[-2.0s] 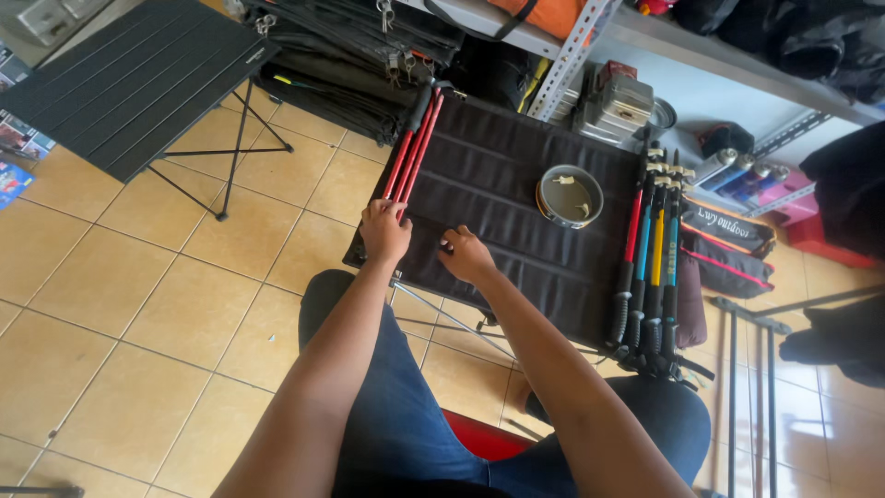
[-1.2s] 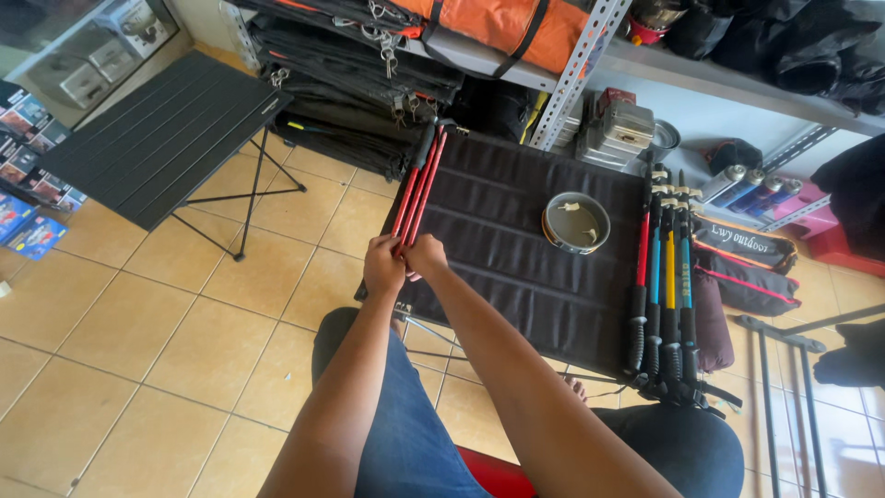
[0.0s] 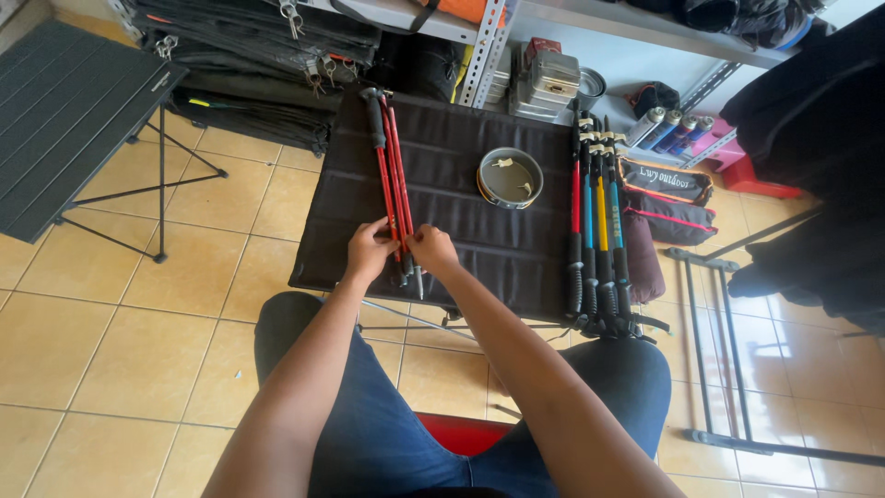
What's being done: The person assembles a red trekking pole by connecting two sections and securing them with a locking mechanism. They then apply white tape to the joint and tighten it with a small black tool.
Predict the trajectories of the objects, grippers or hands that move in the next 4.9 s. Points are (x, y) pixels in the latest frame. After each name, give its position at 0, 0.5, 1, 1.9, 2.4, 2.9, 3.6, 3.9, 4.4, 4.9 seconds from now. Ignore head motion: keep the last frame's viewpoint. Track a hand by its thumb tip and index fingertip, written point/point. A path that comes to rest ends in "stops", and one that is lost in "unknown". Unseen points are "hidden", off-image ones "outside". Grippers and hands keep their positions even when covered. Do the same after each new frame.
red pole section with black handle: (383, 169) (424, 163) (441, 149) (532, 254) (533, 264) (543, 270) (542, 270) (543, 272) stops
red middle pole section with black clamp: (394, 180) (433, 174) (426, 175) (426, 175) (426, 175) (426, 175) (427, 179) (452, 180) (487, 222) (452, 215)
thin red pole section with pointed tip: (405, 199) (432, 198) stops
left hand: (401, 244)/(387, 216) (409, 238)/(403, 220) (399, 239)/(400, 214) (428, 247)/(426, 232) (430, 251)/(428, 237) (386, 235)/(377, 224) (396, 245)/(387, 230) (385, 233)/(389, 215) (387, 229)/(402, 215) (411, 228)/(402, 224)
right hand: (405, 239)/(413, 246) (414, 245)/(421, 244) (460, 222)/(469, 193) (528, 260)/(530, 246) (524, 271)/(525, 256) (520, 271)/(514, 258) (516, 272)/(514, 261) (514, 273)/(512, 262) (536, 244)/(543, 212) (513, 243)/(515, 239)

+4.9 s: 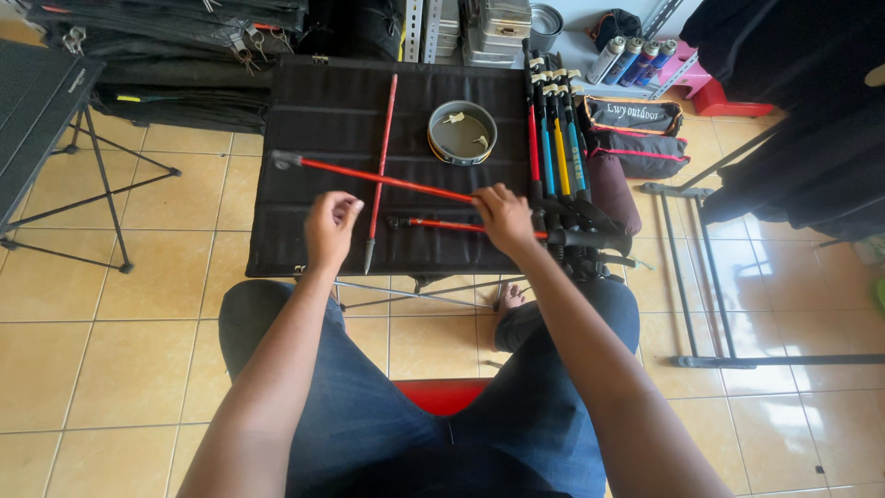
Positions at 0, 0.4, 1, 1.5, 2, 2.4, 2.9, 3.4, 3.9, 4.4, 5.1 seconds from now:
red pole section with black handle: (506, 231) (506, 231) (509, 230) (508, 231) (524, 210) (535, 207) (539, 209) (538, 212) (534, 209) (520, 210) (529, 207)
red middle pole section with black clamp: (394, 181) (361, 204) (352, 200) (334, 201) (295, 195) (288, 198) (291, 197) (289, 195) (285, 191) (301, 192) (321, 188)
left hand: (363, 202)/(353, 198) (347, 198)/(350, 195) (332, 193)/(330, 184) (335, 197)/(331, 191) (292, 190)/(285, 182) (283, 191)/(270, 185) (282, 190)/(267, 183) (281, 187)/(264, 179) (279, 183)/(266, 172) (312, 188)/(305, 175) (334, 201)/(336, 177)
right hand: (472, 201)/(474, 198) (439, 219)/(441, 208) (456, 225)/(459, 212) (461, 239)/(459, 209) (486, 214)/(483, 204) (504, 209)/(501, 197) (505, 210)/(500, 199) (503, 215)/(497, 204) (501, 212)/(496, 201) (484, 215)/(478, 204) (492, 209)/(486, 198)

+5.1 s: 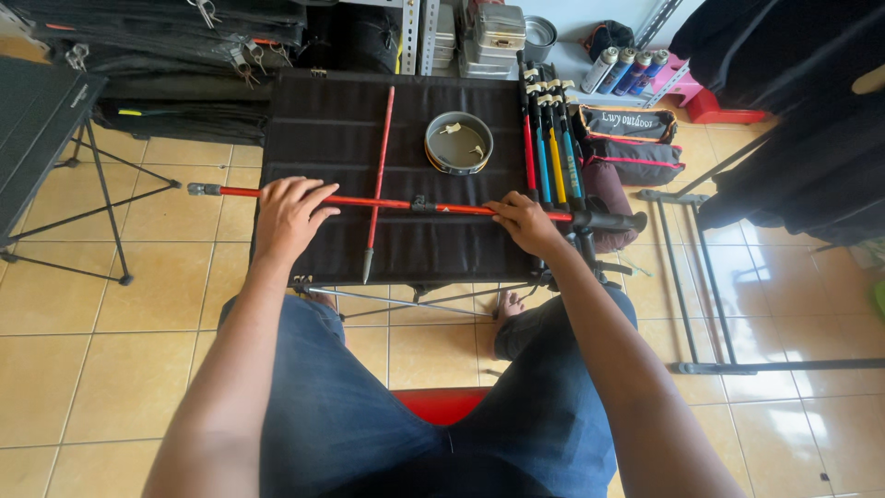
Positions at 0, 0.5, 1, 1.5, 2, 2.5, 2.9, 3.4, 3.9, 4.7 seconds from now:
red pole section with black handle: (527, 214) (517, 216) (523, 219) (519, 222) (533, 222) (514, 227) (508, 228) (513, 227) (510, 227) (502, 226)
red middle pole section with black clamp: (322, 198) (345, 215) (352, 217) (366, 215) (380, 211) (385, 221) (379, 226) (391, 227) stops
left hand: (334, 210)/(337, 186) (354, 221)/(362, 209) (356, 225)/(363, 212) (376, 228)/(380, 205) (349, 216)/(350, 203) (374, 227)/(376, 215) (387, 235)/(385, 219) (402, 237)/(401, 222) stops
right hand: (491, 217)/(485, 206) (481, 222)/(476, 211) (486, 224)/(482, 214) (481, 226)/(477, 215) (494, 226)/(490, 215) (473, 231)/(470, 221) (467, 233)/(463, 223) (472, 233)/(469, 223) (465, 180)/(470, 177) (460, 144)/(451, 134)

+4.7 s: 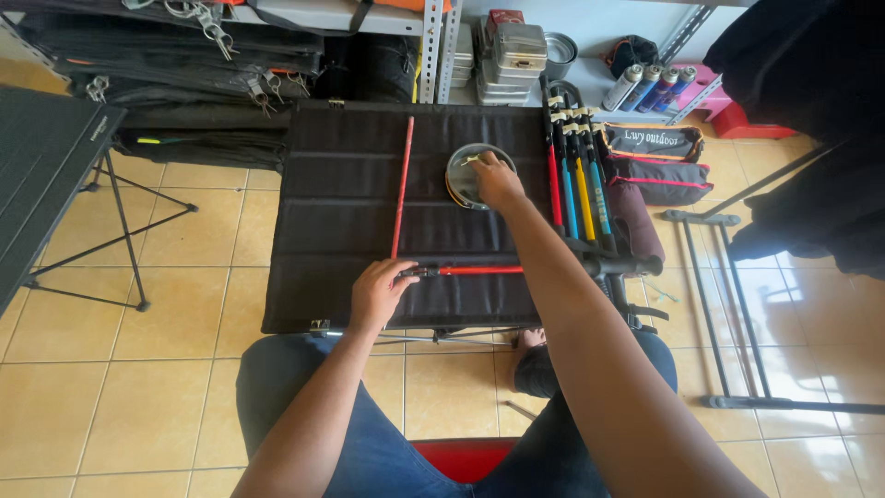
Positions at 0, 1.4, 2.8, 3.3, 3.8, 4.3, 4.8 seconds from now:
cream locking lever: (472, 160) (440, 284) (422, 287) stops
left hand: (418, 278)/(416, 264) (422, 280)/(419, 267) (416, 282)/(420, 269) (421, 289)/(421, 270) (432, 292)/(420, 269) (426, 283)/(422, 268) (425, 281)/(421, 267)
right hand: (479, 178)/(470, 167) (437, 272)/(435, 263) (419, 283)/(423, 278) (419, 283)/(424, 278) (424, 283)/(431, 275) (423, 283)/(435, 277) (470, 233)/(473, 233)

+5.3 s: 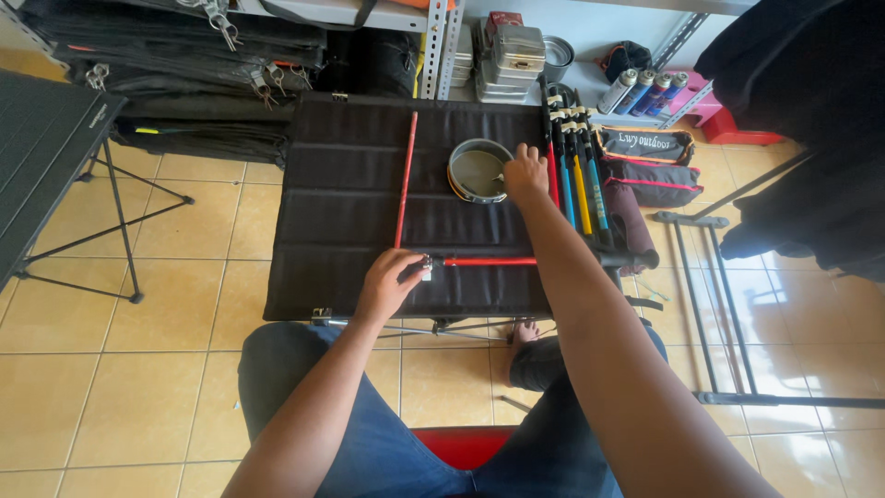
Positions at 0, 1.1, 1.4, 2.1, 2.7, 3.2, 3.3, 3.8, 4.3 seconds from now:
right hand: (511, 174)/(511, 173) (433, 257)/(431, 245) (431, 258)/(429, 247) (430, 257)/(428, 250) (427, 251)/(427, 250) (429, 249)/(427, 243) (429, 252)/(430, 247) (429, 247)/(424, 239) (428, 255)/(424, 242)

